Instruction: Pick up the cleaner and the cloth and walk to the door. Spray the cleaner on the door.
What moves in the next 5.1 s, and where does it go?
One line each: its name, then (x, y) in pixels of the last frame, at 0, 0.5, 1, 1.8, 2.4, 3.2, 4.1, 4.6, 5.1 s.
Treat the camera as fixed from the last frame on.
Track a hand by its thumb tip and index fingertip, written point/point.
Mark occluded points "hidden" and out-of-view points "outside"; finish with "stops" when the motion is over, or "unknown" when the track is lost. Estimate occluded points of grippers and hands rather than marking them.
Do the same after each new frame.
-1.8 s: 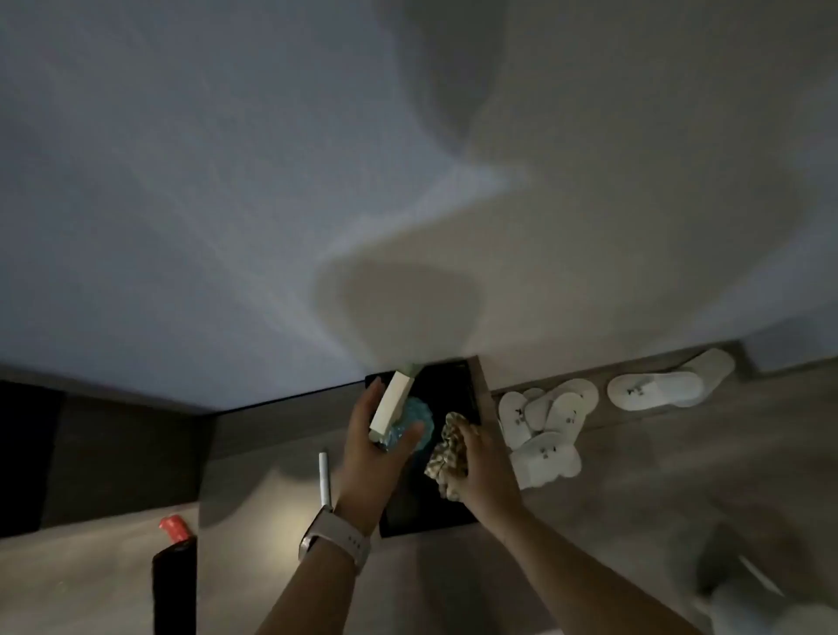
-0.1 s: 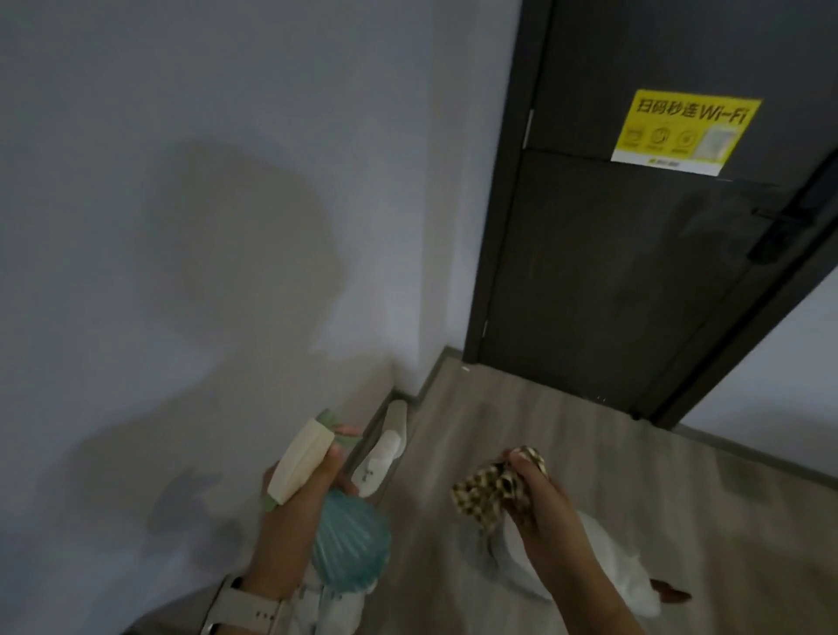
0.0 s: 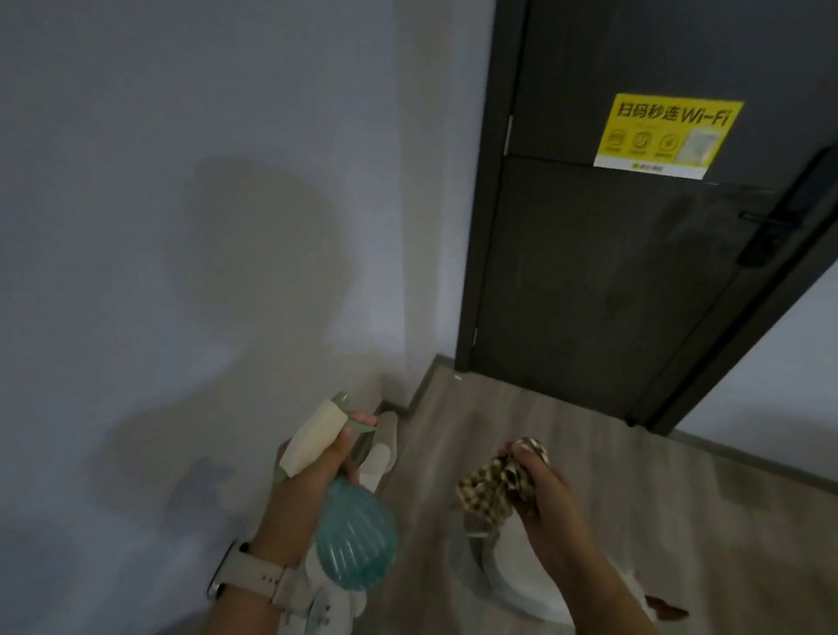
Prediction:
teal spray bottle with white nozzle: (346, 501) (482, 266) (523, 107) outside outside (595, 22) outside outside outside
checkered cloth: (499, 482) (567, 286) (628, 102) outside outside outside outside outside outside
left hand: (354, 430)/(351, 464) (491, 220)/(500, 219) (548, 69)/(553, 62) outside outside outside outside outside outside
right hand: (511, 451)/(497, 452) (577, 266)/(568, 265) (633, 81)/(638, 80) outside outside (691, 12)/outside outside outside outside

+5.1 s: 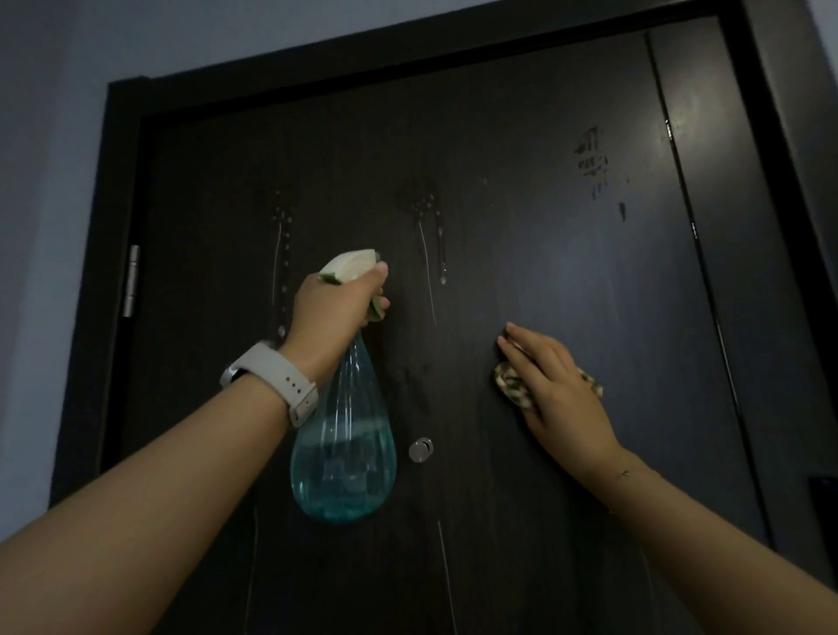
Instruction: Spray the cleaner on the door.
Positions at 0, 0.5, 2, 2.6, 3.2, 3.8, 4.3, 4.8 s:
teal spray bottle with white nozzle: (346, 408) outside (576, 292) (570, 420) outside outside outside outside
checkered cloth: (519, 384) (533, 450) (713, 352) (714, 368) (713, 424) (704, 467) outside outside
left hand: (383, 265)/(374, 267) (397, 532)/(402, 546) (610, 156)/(608, 165) (613, 259)/(589, 263) (651, 559)/(661, 570) (660, 634)/outside outside outside
right hand: (522, 398)/(503, 339) (538, 459)/(516, 400) (715, 363)/(708, 301) (712, 383)/(704, 320) (714, 433)/(700, 371) (716, 478)/(691, 415) outside outside

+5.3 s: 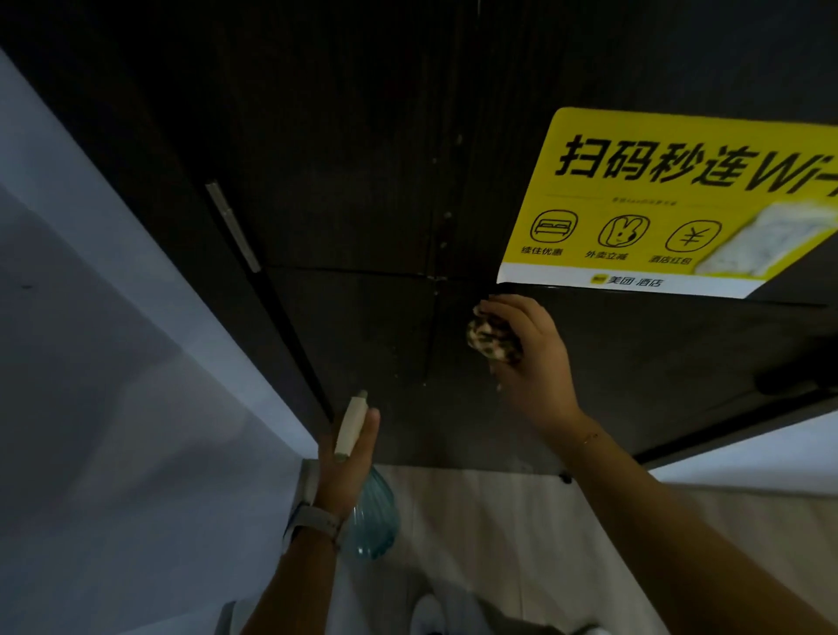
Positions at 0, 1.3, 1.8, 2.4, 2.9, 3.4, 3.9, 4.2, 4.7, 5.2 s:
teal spray bottle with white nozzle: (368, 495) (512, 468) (515, 484) (510, 508) (651, 500) (702, 489) (675, 518) (638, 525) (619, 526) (534, 530)
checkered cloth: (492, 338) (677, 305) (666, 323) (639, 352) (820, 393) outside (836, 391) (833, 387) (837, 387) (614, 448)
left hand: (377, 416)/(376, 421) (537, 398)/(526, 397) (536, 420)/(529, 417) (523, 439)/(523, 437) (660, 430)/(650, 422) (711, 410)/(700, 417) (682, 452)/(673, 447) (646, 463)/(637, 460) (621, 462)/(618, 464) (545, 504)/(526, 488)
right hand: (489, 355)/(482, 304) (669, 311)/(673, 268) (660, 329)/(662, 288) (626, 360)/(637, 320) (814, 403)/(821, 353) outside/(831, 349) outside/(830, 352) outside/(822, 350) outside/(824, 350) (612, 440)/(596, 414)

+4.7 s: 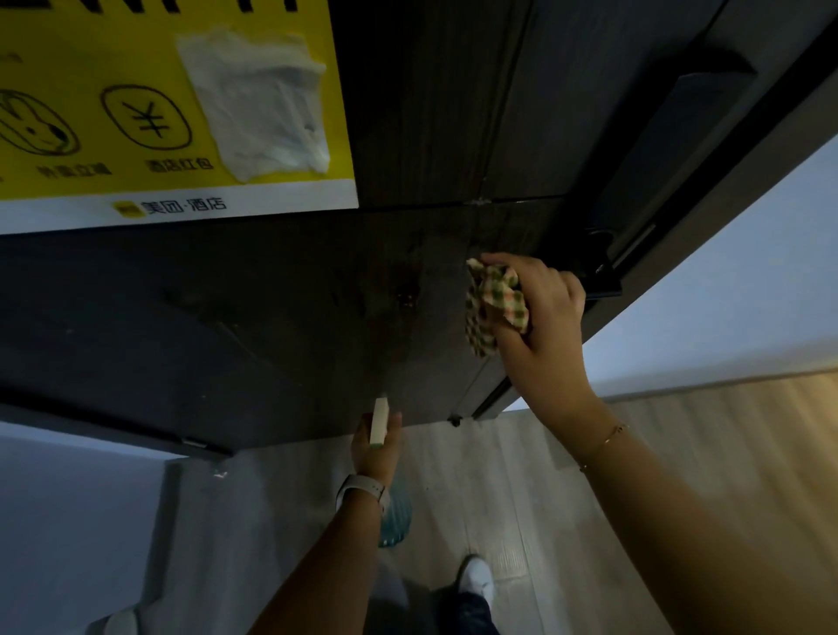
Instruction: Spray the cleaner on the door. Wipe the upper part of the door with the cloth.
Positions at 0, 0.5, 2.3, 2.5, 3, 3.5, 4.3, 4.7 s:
teal spray bottle with white nozzle: (390, 487) (220, 532) (144, 499) (124, 508) (124, 508) hidden hidden hidden
checkered cloth: (494, 304) (248, 428) (181, 496) (139, 492) outside hidden hidden hidden
left hand: (400, 416)/(394, 419) (238, 497)/(217, 483) (146, 505)/(138, 499) (89, 508)/(76, 501) outside unknown
right hand: (500, 309)/(483, 260) (237, 419)/(234, 388) (175, 481)/(174, 484) (131, 481)/(136, 475) outside unknown

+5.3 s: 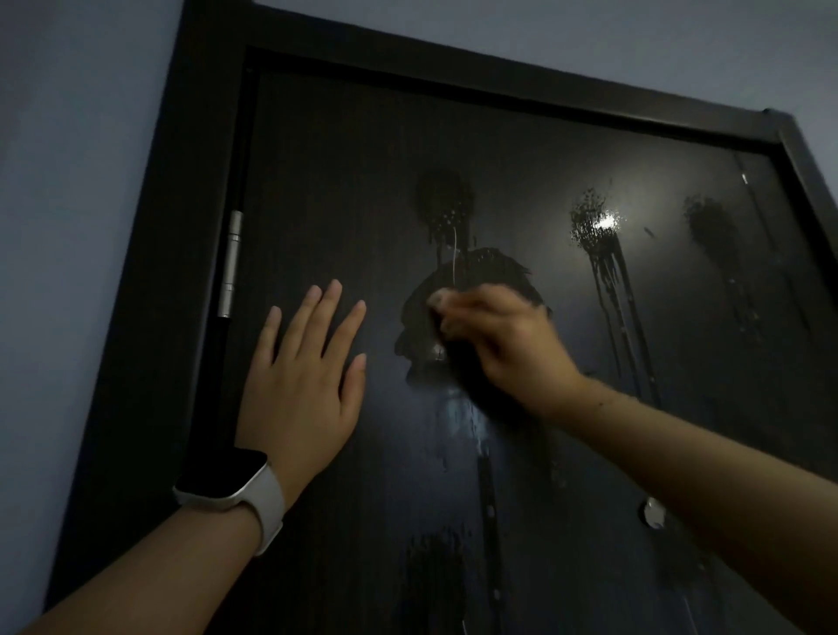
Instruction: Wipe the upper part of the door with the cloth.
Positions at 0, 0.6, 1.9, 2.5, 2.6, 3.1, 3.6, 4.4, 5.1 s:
checkered cloth: (471, 318) (494, 245) (449, 198) (460, 157) (439, 150) (474, 139) (421, 118) (281, 127) (260, 215)
left hand: (356, 356)/(350, 304) (356, 358)/(351, 306) (256, 208)/(242, 163) (242, 204)/(235, 166) (244, 209)/(235, 175) (243, 206)/(220, 147) (245, 205)/(210, 142) (225, 189)/(204, 141) (222, 200)/(192, 144)
right hand: (464, 325)/(441, 308) (473, 244)/(462, 222) (433, 202)/(429, 182) (448, 158)/(454, 140) (424, 150)/(426, 132) (467, 139)/(472, 123) (411, 116)/(407, 104) (281, 136)/(266, 112) (263, 228)/(242, 203)

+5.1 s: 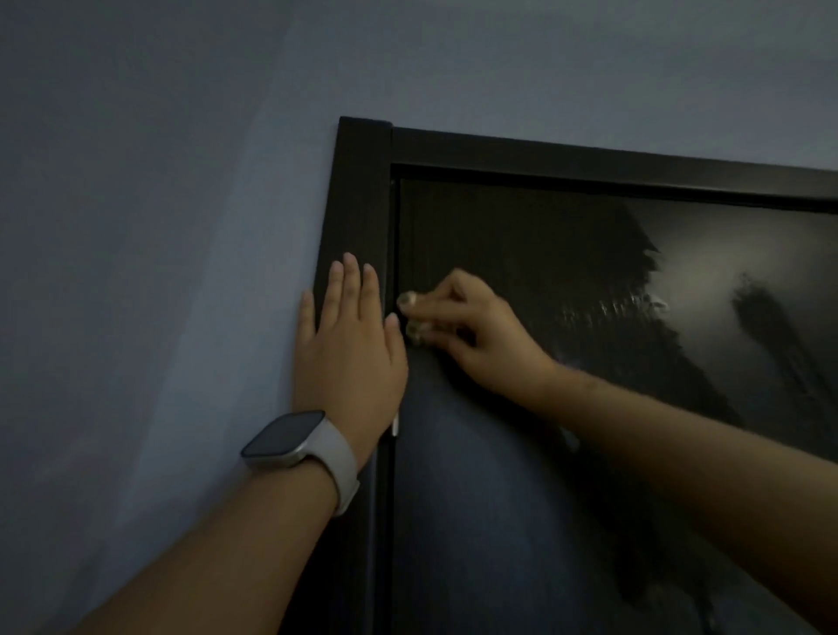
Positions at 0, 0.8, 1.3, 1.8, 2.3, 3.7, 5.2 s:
checkered cloth: (419, 319) (481, 499) (534, 427) (449, 353) (422, 361) (624, 581) outside
left hand: (388, 308)/(360, 255) (401, 363)/(366, 303) (403, 385)/(369, 323) (378, 476)/(355, 399) (375, 481)/(355, 406) outside/(504, 603) outside
right hand: (423, 333)/(401, 307) (492, 518)/(453, 487) (539, 442)/(519, 403) (451, 362)/(434, 335) (427, 374)/(407, 347) (650, 617)/(607, 569) outside

